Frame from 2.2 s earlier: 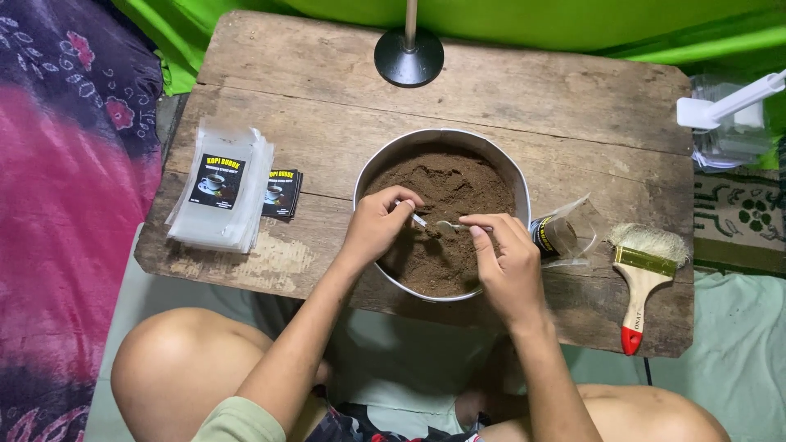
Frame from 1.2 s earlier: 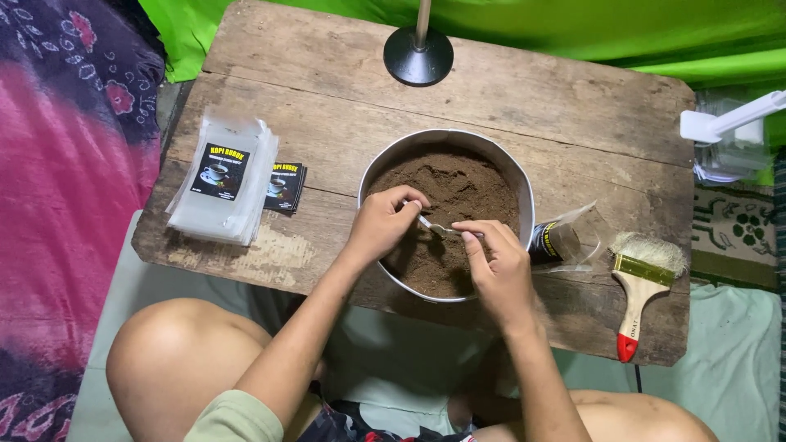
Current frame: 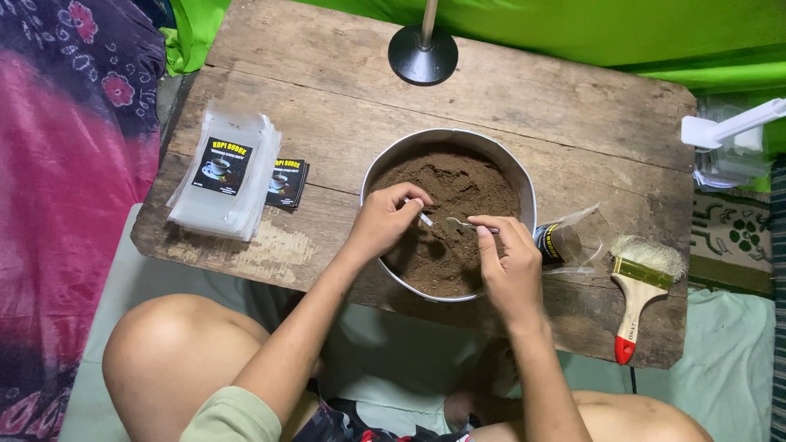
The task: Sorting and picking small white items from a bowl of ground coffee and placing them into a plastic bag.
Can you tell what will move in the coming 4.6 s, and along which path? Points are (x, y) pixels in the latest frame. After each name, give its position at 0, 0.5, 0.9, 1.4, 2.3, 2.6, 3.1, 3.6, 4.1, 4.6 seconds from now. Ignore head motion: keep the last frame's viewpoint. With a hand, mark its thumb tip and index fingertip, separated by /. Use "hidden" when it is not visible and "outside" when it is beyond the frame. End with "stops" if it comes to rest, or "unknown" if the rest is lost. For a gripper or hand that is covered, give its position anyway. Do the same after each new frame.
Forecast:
small metal spoon with pale handle: (425, 219) (426, 219) (422, 211) (440, 196) (539, 197) (492, 187) (417, 223) (427, 233) hidden hidden
small metal spoon: (469, 226) (460, 225) (458, 242) (460, 244) (460, 244) (460, 244) (460, 244) (457, 243) (471, 196) (458, 201)
left hand: (418, 205)/(431, 204) (418, 206)/(431, 206) (414, 197)/(426, 197) (430, 181)/(442, 181) (527, 189)/(543, 192) (474, 181)/(489, 183) (411, 220)/(415, 219) (425, 230)/(424, 229) (428, 196)/(428, 193) (428, 190)/(433, 188)
right hand: (482, 228)/(470, 222) (473, 230)/(460, 224) (464, 245)/(458, 238) (558, 266)/(596, 253) (528, 236)/(569, 202) (531, 245)/(612, 211) (562, 250)/(627, 219) (452, 246)/(450, 237) (472, 199)/(472, 190) (460, 201)/(456, 197)

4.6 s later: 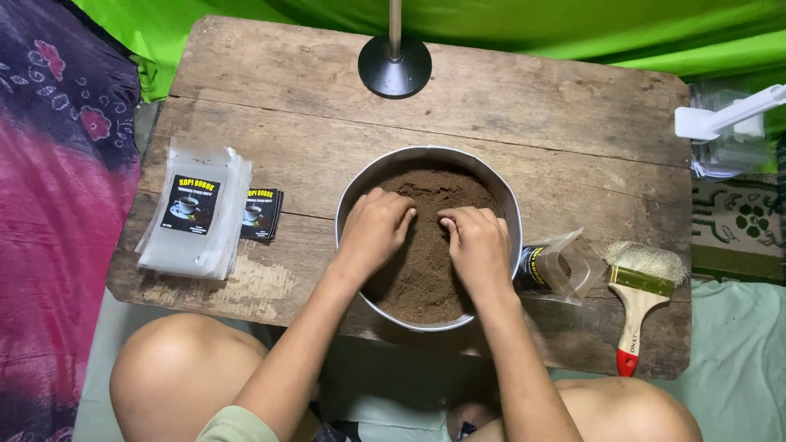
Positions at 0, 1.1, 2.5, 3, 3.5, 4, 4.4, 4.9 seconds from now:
small metal spoon with pale handle: hidden hidden (411, 252) (408, 267) (402, 242) (397, 220) (410, 249) (417, 249)
small metal spoon: (442, 220) (439, 279) (437, 255) (434, 273) (434, 248) (443, 261) (446, 230) (435, 244)
left hand: (410, 212)/(415, 209) (393, 276)/(402, 272) (407, 254)/(410, 247) (401, 283)/(403, 286) (395, 238)/(398, 234) (389, 229)/(397, 222) (403, 251)/(411, 243) (410, 258)/(414, 249)
right hand: (444, 221)/(441, 217) (442, 284)/(435, 274) (442, 260)/(433, 255) (442, 281)/(433, 275) (442, 258)/(433, 248) (450, 257)/(445, 260) (452, 251)/(443, 233) (449, 250)/(436, 243)

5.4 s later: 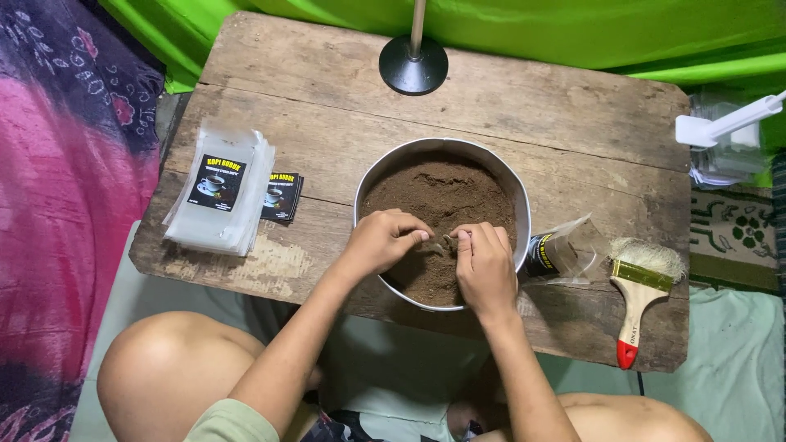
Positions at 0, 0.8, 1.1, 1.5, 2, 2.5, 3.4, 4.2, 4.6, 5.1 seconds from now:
small metal spoon with pale handle: (429, 243) (418, 218) (415, 258) (399, 217) (416, 223) (421, 227) (422, 234) (427, 230) (422, 220) (424, 226)
small metal spoon: (451, 241) (451, 254) (448, 229) (447, 242) (447, 221) (445, 224) (443, 225) (449, 231) stops
left hand: (422, 237)/(427, 238) (412, 216)/(416, 217) (414, 244)/(414, 248) (395, 206)/(397, 207) (408, 218)/(412, 217) (414, 228)/(420, 224) (418, 231)/(426, 228) (421, 231)/(426, 228) (411, 212)/(421, 210) (413, 218)/(427, 217)
right hand: (463, 232)/(453, 237) (460, 234)/(452, 245) (459, 230)/(452, 234) (453, 234)/(449, 240) (456, 230)/(449, 222) (455, 233)/(446, 226) (452, 236)/(443, 225) (457, 240)/(448, 232) stops

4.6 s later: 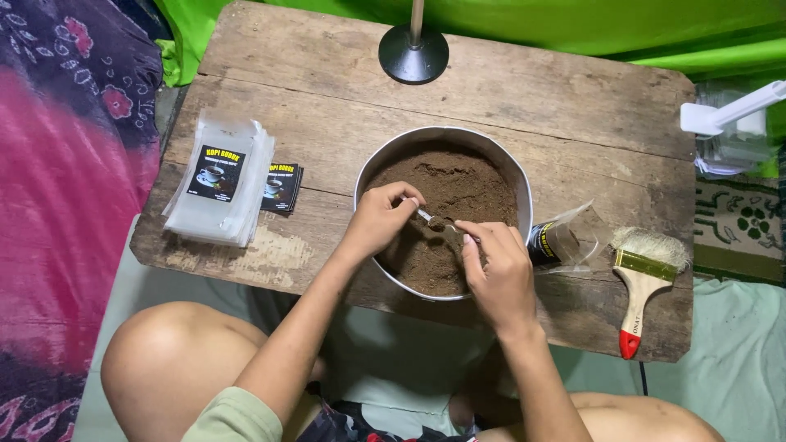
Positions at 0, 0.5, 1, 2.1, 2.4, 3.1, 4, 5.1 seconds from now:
small metal spoon with pale handle: (424, 214) (426, 220) (423, 218) (422, 219) (423, 215) (473, 193) (497, 186) (425, 219)
left hand: (413, 206)/(423, 204) (415, 211)/(429, 210) (414, 210)/(427, 209) (413, 209)/(426, 208) (414, 205)/(427, 203) (460, 184)/(475, 179) (479, 183)/(497, 176) (414, 207)/(420, 194)
right hand: (469, 238)/(456, 225) (462, 238)/(450, 226) (467, 236)/(449, 233) (478, 229)/(467, 222) (460, 238)/(465, 210) (528, 239)/(608, 190) (540, 239)/(612, 196) (525, 295)/(572, 308)

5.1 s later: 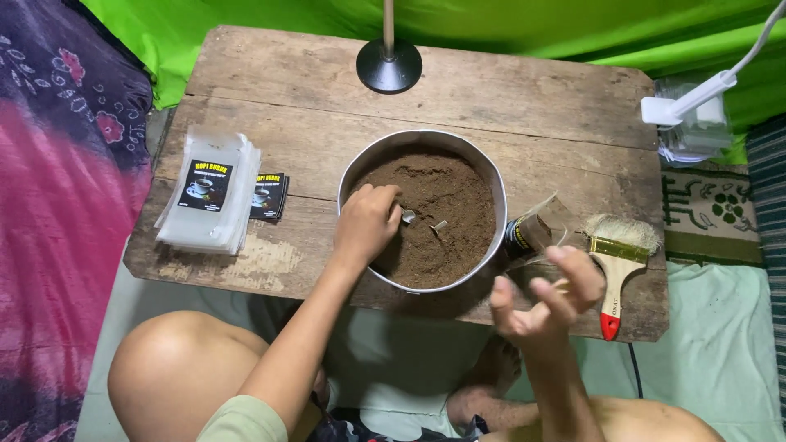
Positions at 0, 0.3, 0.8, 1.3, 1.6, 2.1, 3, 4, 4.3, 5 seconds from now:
small metal spoon with pale handle: (405, 216) (400, 218) (400, 217) (400, 218) (401, 218) (406, 216) (405, 188) (404, 204) hidden hidden
small metal spoon: (438, 226) (438, 226) (435, 226) (437, 228) (437, 227) (432, 226) (429, 193) (425, 207) (429, 215) (411, 178)
left hand: (395, 206)/(399, 193) (390, 205)/(394, 193) (386, 203)/(388, 198) (386, 201)/(388, 199) (388, 201)/(389, 199) (394, 204)/(396, 197) (407, 191)/(408, 189) (404, 201)/(401, 207) (400, 203)/(392, 207) (392, 192)/(394, 190)
right hand: (498, 275)/(537, 280) (440, 261)/(429, 232) (427, 234)/(435, 198) (430, 239)/(432, 208) (433, 237)/(431, 212) (433, 231)/(426, 221) (436, 198)/(426, 187) (429, 211)/(421, 205) (430, 218)/(423, 212) (419, 188)/(409, 184)

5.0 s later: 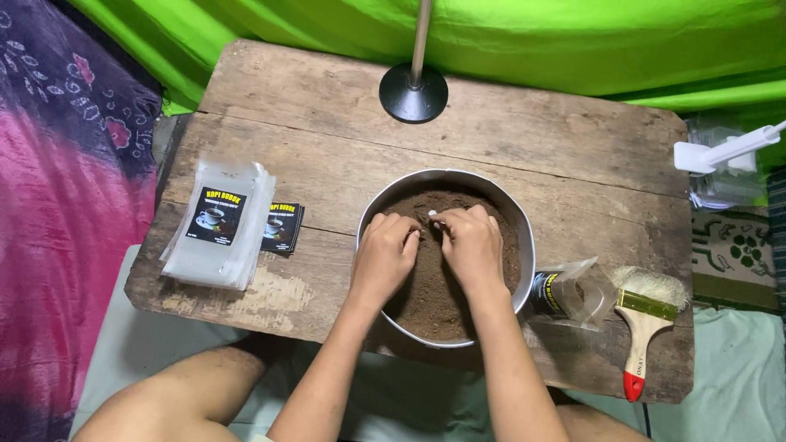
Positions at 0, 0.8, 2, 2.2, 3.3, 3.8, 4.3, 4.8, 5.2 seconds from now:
small metal spoon with pale handle: hidden (417, 243) (421, 249) (421, 247) (424, 244) (426, 246) (424, 244) (480, 247) (549, 280)
small metal spoon: (435, 216) (459, 254) (455, 260) (455, 260) (459, 258) (468, 258) (468, 278) (468, 278) hidden
labeled plastic bag partly filled with coffee: (569, 292) (569, 292) (569, 292) (569, 292) (569, 292) (569, 292) (569, 292) (569, 292) (544, 283)
left hand: (416, 236)/(419, 233) (417, 246)/(416, 248) (414, 237)/(422, 236) (414, 238)/(422, 237) (419, 238)/(422, 238) (420, 235)/(429, 241) (411, 232)/(422, 236) (467, 231)/(475, 237) (534, 285)/(551, 273)
right hand: (442, 227)/(432, 222) (462, 260)/(452, 253) (457, 264)/(448, 259) (458, 265)/(448, 260) (462, 260)/(455, 257) (475, 264)/(463, 259) (457, 289)/(466, 245) (576, 326)/(701, 287) (514, 284)/(552, 246)

